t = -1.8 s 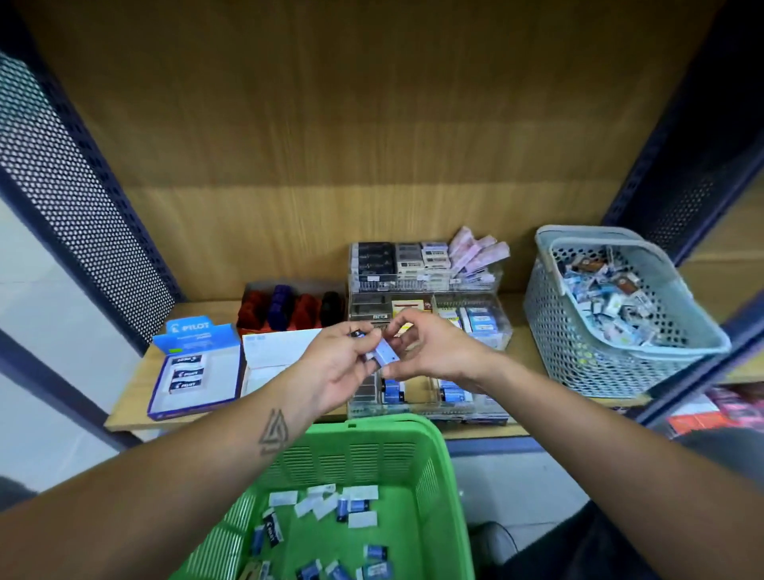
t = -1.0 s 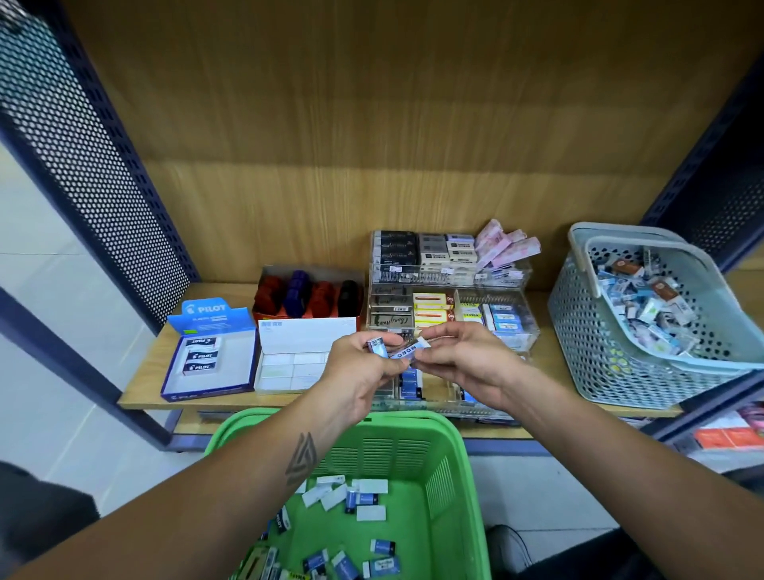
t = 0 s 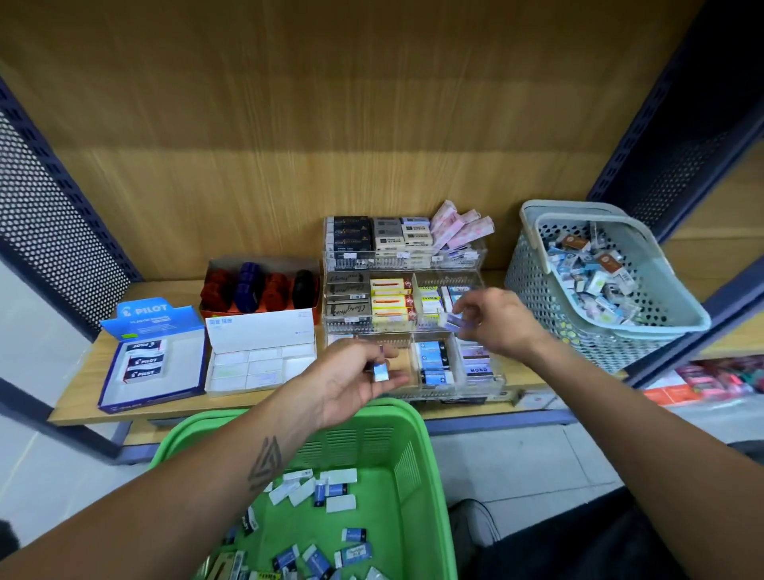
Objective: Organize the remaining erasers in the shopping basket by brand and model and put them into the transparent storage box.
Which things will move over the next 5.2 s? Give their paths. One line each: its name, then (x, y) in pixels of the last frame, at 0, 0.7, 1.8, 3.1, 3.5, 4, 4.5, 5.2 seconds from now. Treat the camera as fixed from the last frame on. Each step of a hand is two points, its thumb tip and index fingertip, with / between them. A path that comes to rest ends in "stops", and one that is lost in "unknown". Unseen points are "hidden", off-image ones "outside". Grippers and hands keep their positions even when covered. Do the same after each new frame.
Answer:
purple MONO eraser: (454, 322) (470, 362) (474, 358) stops
small blue eraser: (380, 371) (395, 366) (390, 355) stops
handful of assorted erasers: hidden hidden hidden outside outside outside (272, 574) (293, 547)
left hand: (386, 367)/(396, 357) (391, 377)/(388, 358) (366, 410)/(366, 358) outside outside/(240, 560) unknown
right hand: (461, 336)/(459, 322) (482, 351)/(468, 347) (411, 356)/(405, 352) outside/(301, 543) outside outside (300, 560)/(300, 528) (317, 556)/(318, 513)

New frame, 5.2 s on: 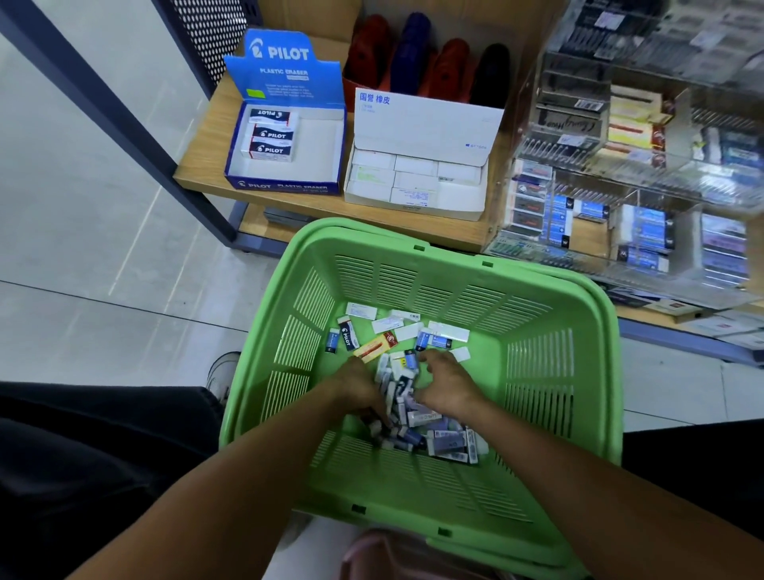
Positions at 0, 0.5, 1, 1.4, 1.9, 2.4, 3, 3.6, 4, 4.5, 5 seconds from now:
yellow and red eraser: (375, 347) (375, 347) (375, 347) (375, 347) (375, 347) (378, 328) (450, 382) (736, 97) (675, 110) (652, 109) (652, 109)
handful of assorted erasers: (396, 377) (409, 364) (405, 357) (402, 358) (391, 360) (362, 350) (399, 326) (568, 119) (577, 112) (590, 116) (576, 131)
small blue eraser: hidden hidden hidden hidden hidden hidden hidden hidden hidden (630, 108) (620, 123)
plain white eraser: hidden hidden hidden hidden hidden hidden hidden hidden (574, 64) (581, 62) (569, 80)
left hand: (384, 418)/(375, 384) (408, 393)/(385, 348) (407, 400)/(395, 344) (406, 385)/(396, 350) (400, 395)/(391, 351) (380, 371)/(378, 351) (430, 349)/(431, 318) (630, 143)/(610, 94) (639, 117)/(607, 98) (637, 106)/(613, 109) (630, 124)/(625, 131)
right hand: (418, 391)/(421, 355) (426, 387)/(433, 353) (412, 395)/(405, 365) (394, 379)/(407, 371) (401, 372)/(405, 369) (419, 350)/(399, 323) (462, 359)/(458, 351) (718, 136)/(720, 102) (681, 135)/(677, 115) (673, 132)/(659, 125) (635, 153)/(621, 101)

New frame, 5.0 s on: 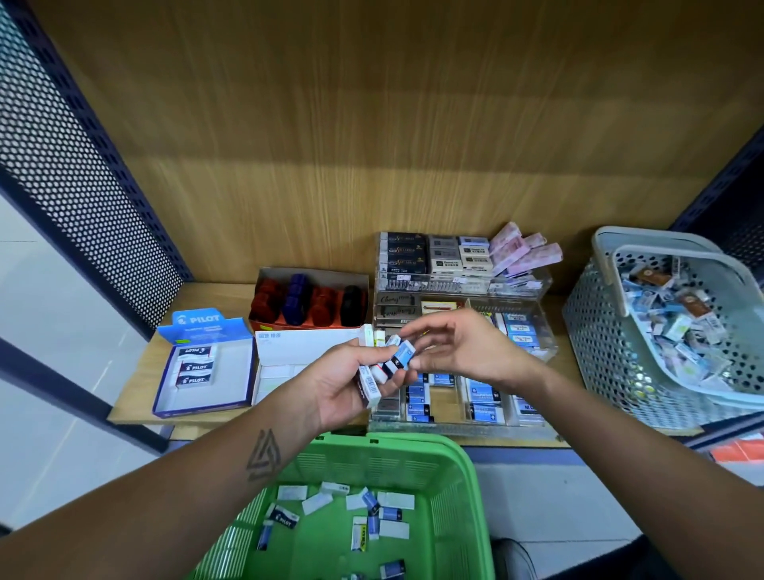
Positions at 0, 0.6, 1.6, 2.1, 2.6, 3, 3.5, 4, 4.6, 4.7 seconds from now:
handful of assorted erasers: (378, 362) (368, 382) (373, 396) (351, 395) (353, 386) (369, 386) (371, 392) (367, 404) stops
small blue eraser: (402, 354) (445, 374) hidden hidden hidden hidden hidden hidden hidden hidden
small blue eraser: hidden hidden hidden (369, 394) (380, 393) (388, 392) (415, 383) (443, 394) (445, 402) (445, 402)
white eraser with yellow-green label: (380, 338) hidden hidden hidden (349, 355) (368, 357) (372, 364) (378, 374) (389, 383) (394, 381)
plain white eraser: (366, 336) (367, 351) (365, 367) (345, 358) (335, 356) (354, 356) (357, 359) (363, 368) (370, 373) (374, 375)
navy and white Pilot eraser: hidden hidden (390, 390) (384, 375) (370, 385) (379, 399) (379, 403) (369, 416) hidden hidden
navy and white Pilot eraser: (368, 385) (360, 395) (362, 420) (346, 409) (352, 402) (365, 405) (367, 409) (358, 422) (358, 428) (362, 430)
left hand: (402, 358)/(410, 355) (386, 367)/(384, 364) (394, 373)/(400, 384) (374, 358)/(380, 371) (372, 361)/(367, 361) (388, 384)/(386, 369) (390, 391)/(370, 372) (393, 404)/(378, 388) (390, 416)/(400, 396) (394, 417)/(401, 397)
right hand: (415, 370)/(401, 340) (450, 377)/(453, 369) (403, 404)/(387, 371) (389, 390)/(393, 372) (369, 409)/(380, 389) (396, 397)/(393, 384) (421, 394)/(413, 379) (447, 400)/(449, 390) (401, 393)/(387, 371) (392, 401)/(385, 375)

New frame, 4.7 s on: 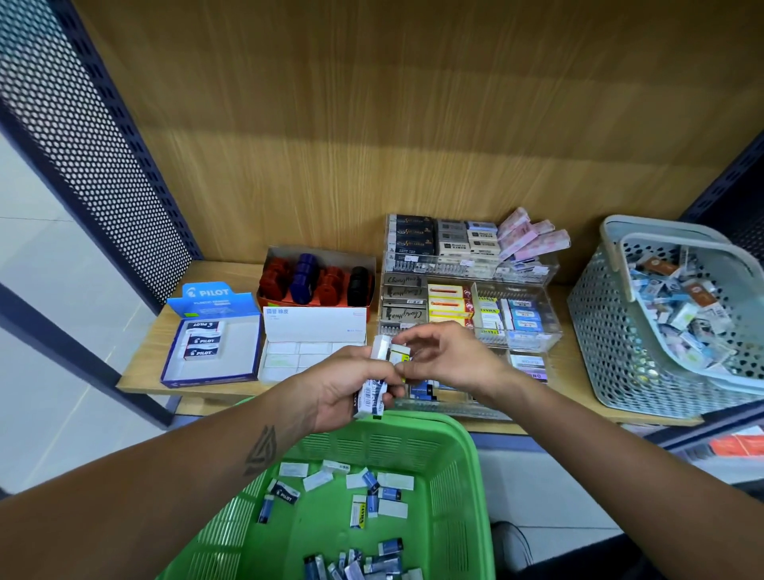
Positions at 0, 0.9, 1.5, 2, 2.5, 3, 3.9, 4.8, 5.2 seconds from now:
handful of assorted erasers: (376, 379) (416, 372) (398, 367) (395, 368) hidden hidden hidden hidden hidden
white eraser with yellow-green label: (400, 355) (508, 297) (485, 302) stops
plain white eraser: (381, 348) (428, 349) (413, 350) (414, 347) (418, 341) (401, 332) hidden hidden hidden
navy and white Pilot eraser: hidden hidden hidden hidden hidden hidden hidden (234, 350) (197, 361)
navy and white Pilot eraser: (368, 401) (404, 388) (385, 382) (382, 382) (372, 374) (361, 367) (274, 404) (166, 400) (153, 395)
left hand: (399, 389)/(407, 371) (437, 353)/(441, 353) (412, 348)/(423, 342) (410, 347)/(420, 352) (412, 358)/(415, 333) (387, 333)/(388, 337) (284, 388)/(290, 377) (165, 376)/(172, 374) (154, 388)/(158, 380)
right hand: (398, 375)/(392, 349) (512, 301)/(498, 286) (506, 306)/(490, 299) (505, 299)/(496, 298) (437, 362)/(425, 337) (414, 343)/(406, 327) (368, 348)/(356, 351) (233, 364)/(240, 347) (216, 358)/(206, 357)

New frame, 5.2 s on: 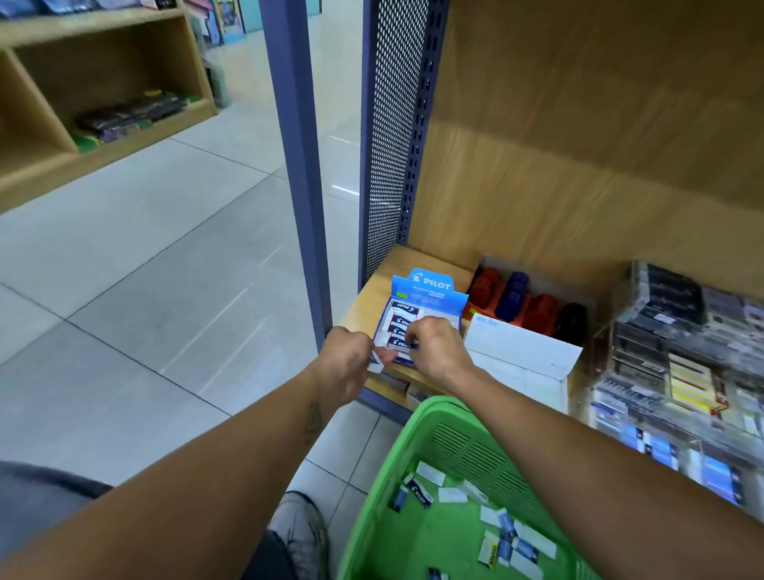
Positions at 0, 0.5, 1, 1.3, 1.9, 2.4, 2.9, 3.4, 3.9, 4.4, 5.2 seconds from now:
navy and white Pilot eraser: (375, 361) (382, 351) (408, 352) (392, 350) stops
handful of mostly blue erasers: hidden hidden hidden hidden hidden outside outside outside (488, 575) (483, 550) (546, 550)
left hand: (379, 356)/(378, 348) (383, 338)/(376, 331) (377, 352)/(379, 334) (374, 361)/(375, 341) (388, 364)/(393, 346) (476, 500)/(481, 492) outside/(444, 553) outside outside/(477, 567) (488, 544)/(473, 541) (554, 543)/(551, 527)
right hand: (419, 346)/(409, 341) (396, 359)/(387, 344) (412, 364)/(416, 347) (407, 354)/(406, 350) (438, 369)/(419, 353) (532, 549)/(511, 532) outside outside outside outside/(469, 543) (576, 546)/(542, 493)

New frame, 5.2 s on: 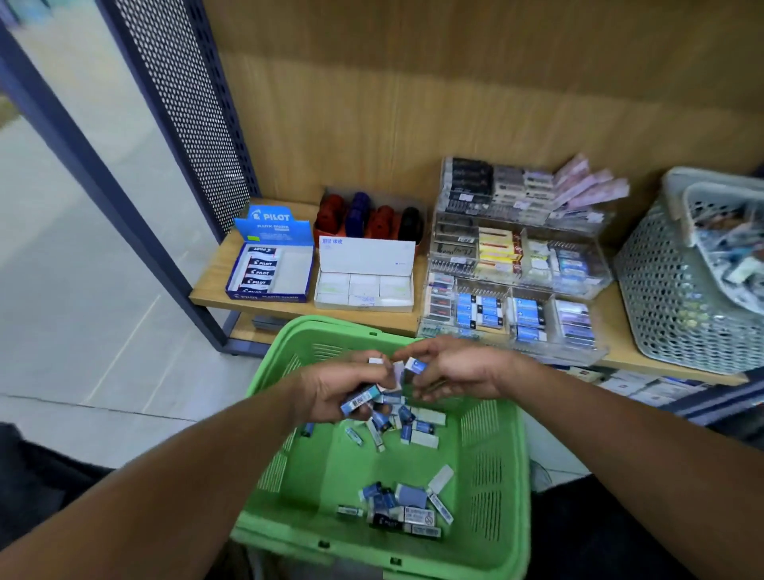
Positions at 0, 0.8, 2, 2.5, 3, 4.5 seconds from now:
handful of mostly blue erasers: (370, 389) (435, 271) (445, 294) (444, 298) (440, 301) (447, 299)
small blue eraser: (414, 366) (470, 262) (494, 318) (484, 320) (480, 321) hidden
purple MONO eraser: (395, 374) (445, 264) (457, 292) (456, 294) (454, 296) (484, 285)
left hand: (395, 390)/(392, 379) (445, 273)/(438, 263) (458, 301)/(450, 289) (459, 304)/(453, 293) (455, 305)/(446, 293) (467, 289)/(463, 292)
right hand: (418, 388)/(393, 361) (480, 276)/(469, 259) (505, 320)/(498, 316) (498, 319)/(490, 316) (498, 320)/(489, 318) (475, 304)/(474, 273)

